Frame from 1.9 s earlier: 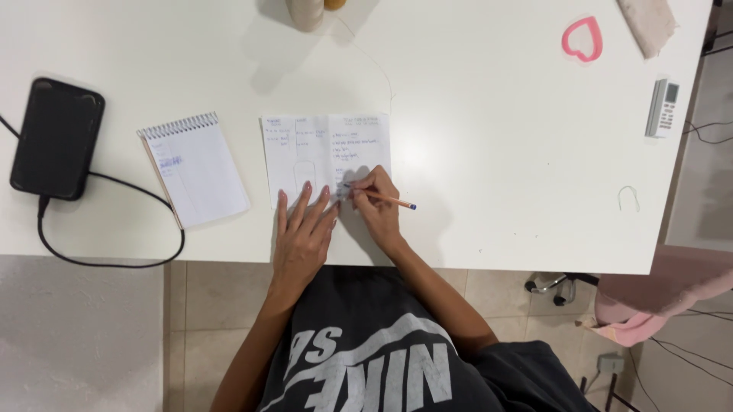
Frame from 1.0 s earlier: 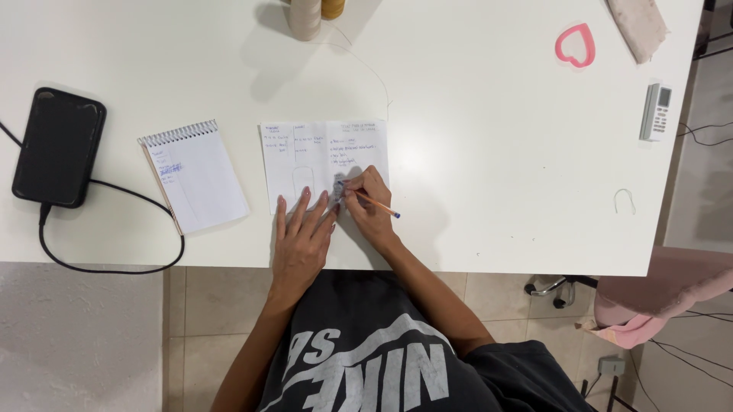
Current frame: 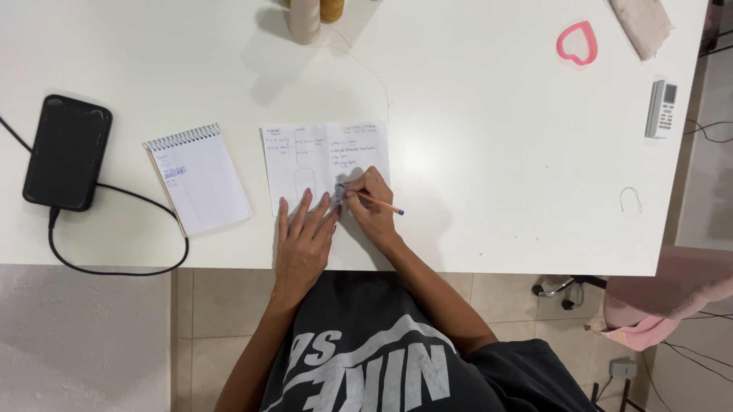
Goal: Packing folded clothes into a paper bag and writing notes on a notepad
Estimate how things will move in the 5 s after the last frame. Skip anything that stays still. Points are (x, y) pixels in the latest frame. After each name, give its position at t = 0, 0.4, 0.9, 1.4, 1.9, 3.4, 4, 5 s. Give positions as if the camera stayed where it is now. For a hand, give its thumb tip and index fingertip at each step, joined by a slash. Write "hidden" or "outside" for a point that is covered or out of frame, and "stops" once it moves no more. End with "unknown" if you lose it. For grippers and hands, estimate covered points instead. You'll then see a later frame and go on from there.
orange pen with blue end: (374, 200) (375, 201) (380, 199) (400, 197) (416, 200) (462, 173) (335, 245) (271, 249)
left hand: (334, 225)/(339, 212) (335, 226)/(339, 211) (336, 226)/(340, 210) (334, 225)/(341, 207) (335, 226)/(342, 208) (335, 226)/(343, 210) (255, 202)/(208, 150) (186, 144)/(167, 115)
right hand: (348, 191)/(352, 193) (350, 191)/(353, 193) (354, 190)/(356, 191) (370, 183)/(374, 188) (386, 187)/(392, 191) (466, 161)/(496, 133) (316, 232)/(303, 215) (231, 246)/(214, 226)

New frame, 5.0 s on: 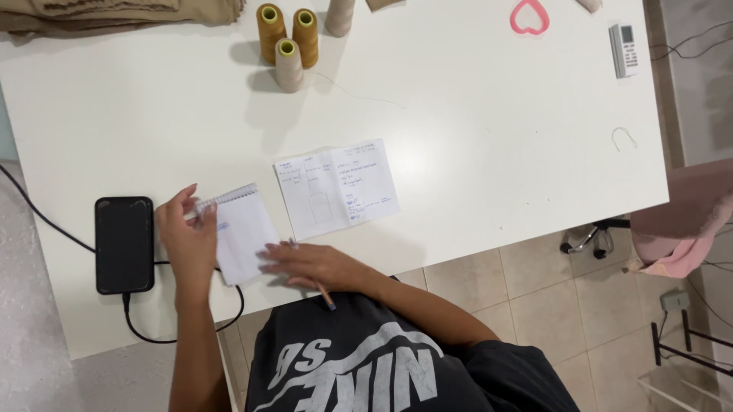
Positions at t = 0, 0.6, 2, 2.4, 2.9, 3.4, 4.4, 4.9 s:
orange pen with blue end: (315, 278) (368, 187) (395, 177) (402, 180) (385, 184) (374, 182) (399, 177) (414, 175)
left hand: (216, 209)/(194, 188) (347, 220)/(341, 197) stops
right hand: (280, 285)/(261, 272) (345, 184)/(345, 175) (376, 171)/(369, 174) (378, 177)/(372, 183) (363, 183)/(355, 184) (352, 180)/(348, 178) (377, 175)/(372, 177) (396, 171)/(391, 174)

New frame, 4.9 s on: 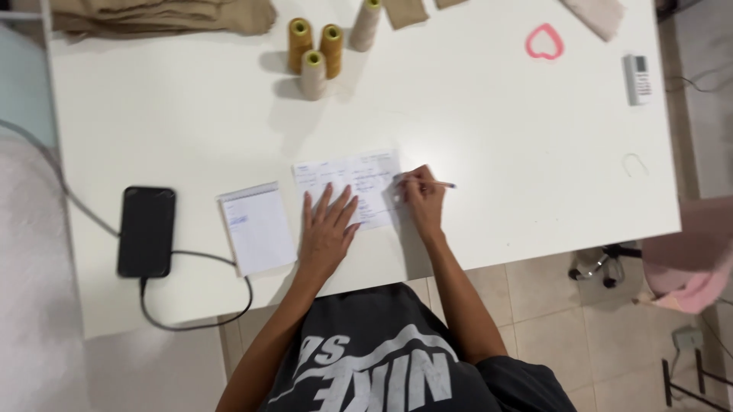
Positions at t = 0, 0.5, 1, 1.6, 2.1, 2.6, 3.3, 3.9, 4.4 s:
orange pen with blue end: (427, 182) (362, 232) (339, 252) (295, 244) (299, 203) hidden hidden hidden (289, 217)
creased sheet of handwritten notes: (347, 192) (343, 200) (337, 204) (281, 186) (259, 186) (251, 194) stops
small spiral notepad: (258, 229) (258, 229) (257, 235) (238, 217) (222, 219) (275, 219) stops
pale beige folded cloth: (596, 16) (596, 16) (596, 16) (596, 16) (596, 16) (596, 16) outside outside outside
left hand: (360, 223)/(360, 197) (328, 229)/(321, 200) (258, 233)/(229, 201) (214, 197)/(210, 177) (210, 196)/(200, 178) (350, 192)/(346, 181) (464, 198)/(472, 184) (503, 282)/(511, 286) (483, 270)/(489, 271)
right hand: (409, 178)/(405, 180) (349, 218)/(345, 192) (318, 260)/(311, 240) (291, 248)/(275, 225) (289, 210)/(276, 183) (464, 178)/(466, 167) (580, 31)/(585, 6) (591, 145)/(595, 123) (620, 163)/(615, 152)

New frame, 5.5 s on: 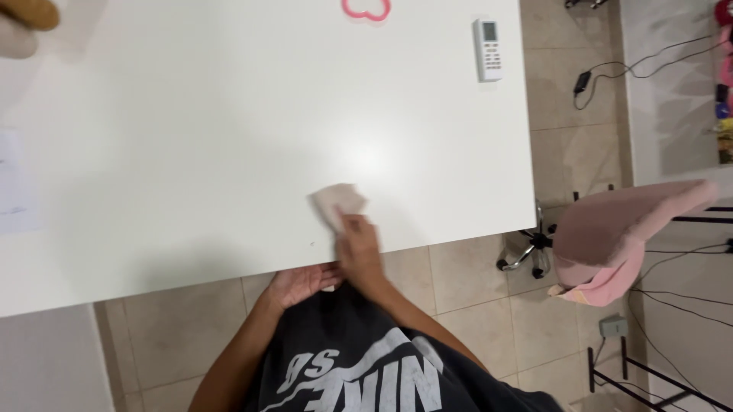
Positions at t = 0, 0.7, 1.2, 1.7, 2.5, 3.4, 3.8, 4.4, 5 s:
pale beige folded cloth: (340, 207) (228, 131) (303, 266) (728, 266) outside outside outside outside outside
short piece of dark thread: hidden hidden hidden (570, 242) outside hidden hidden hidden hidden
left hand: (309, 249)/(340, 254) (251, 269)/(276, 272) (297, 272)/(320, 281) (591, 275)/(608, 246) outside outside outside (680, 89)/(672, 91) (484, 24)/(470, 15)
right hand: (343, 239)/(336, 212) (291, 151)/(264, 133) (319, 265)/(312, 256) (584, 253)/(571, 236) outside (687, 189)/(672, 192) outside/(727, 161) outside/(565, 1) outside

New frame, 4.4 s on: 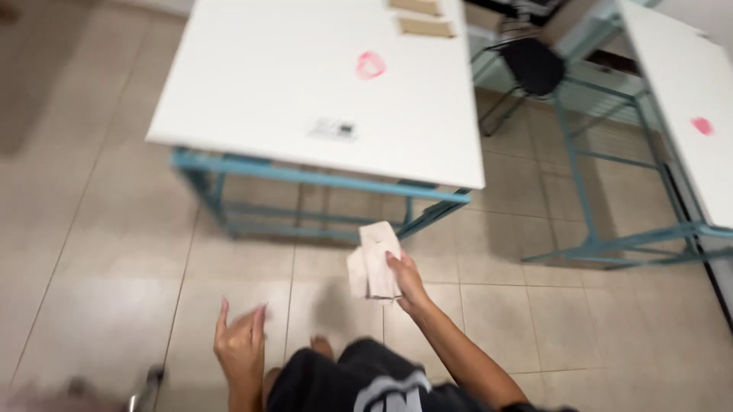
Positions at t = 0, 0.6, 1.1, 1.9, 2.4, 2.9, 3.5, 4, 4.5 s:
pale beige folded cloth: (376, 262) (385, 132) (445, 112) hidden hidden hidden hidden hidden hidden
pink heart-shaped lid with clear center: (370, 65) (370, 65) (378, 59) (557, 165) (672, 109) (685, 97) (694, 99) (695, 101) (701, 103)
small pink heart-shaped pin box: (702, 126) (702, 126) (702, 126) (702, 126) (702, 126) (694, 122) (702, 132) (695, 101) (699, 103)
left hand: (264, 307)/(264, 301) (349, 94)/(353, 76) (385, 75)/(382, 41) (540, 180)/(530, 155) (671, 101)/(669, 101) (685, 89)/(682, 91) (687, 103)/(701, 91) (686, 103)/(713, 88) (686, 88)/(702, 86)
right hand: (385, 251)/(382, 246) (392, 139)/(385, 128) (465, 137)/(444, 111) (597, 158)/(586, 158) (703, 144)/(722, 132) (689, 127)/(698, 112) (695, 132)/(707, 124) (682, 103)/(703, 101) (691, 102)/(712, 100)

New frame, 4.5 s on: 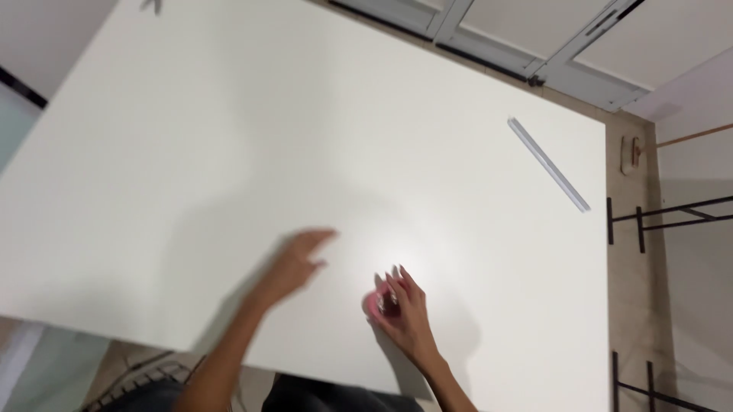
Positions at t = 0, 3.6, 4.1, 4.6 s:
pink heart-shaped lid with clear center: (384, 302) outside outside hidden
small pink heart-shaped pin box: (384, 306) outside outside hidden
small metal scissors: (151, 6) hidden hidden outside
right hand: (373, 311)/(387, 277) outside outside outside

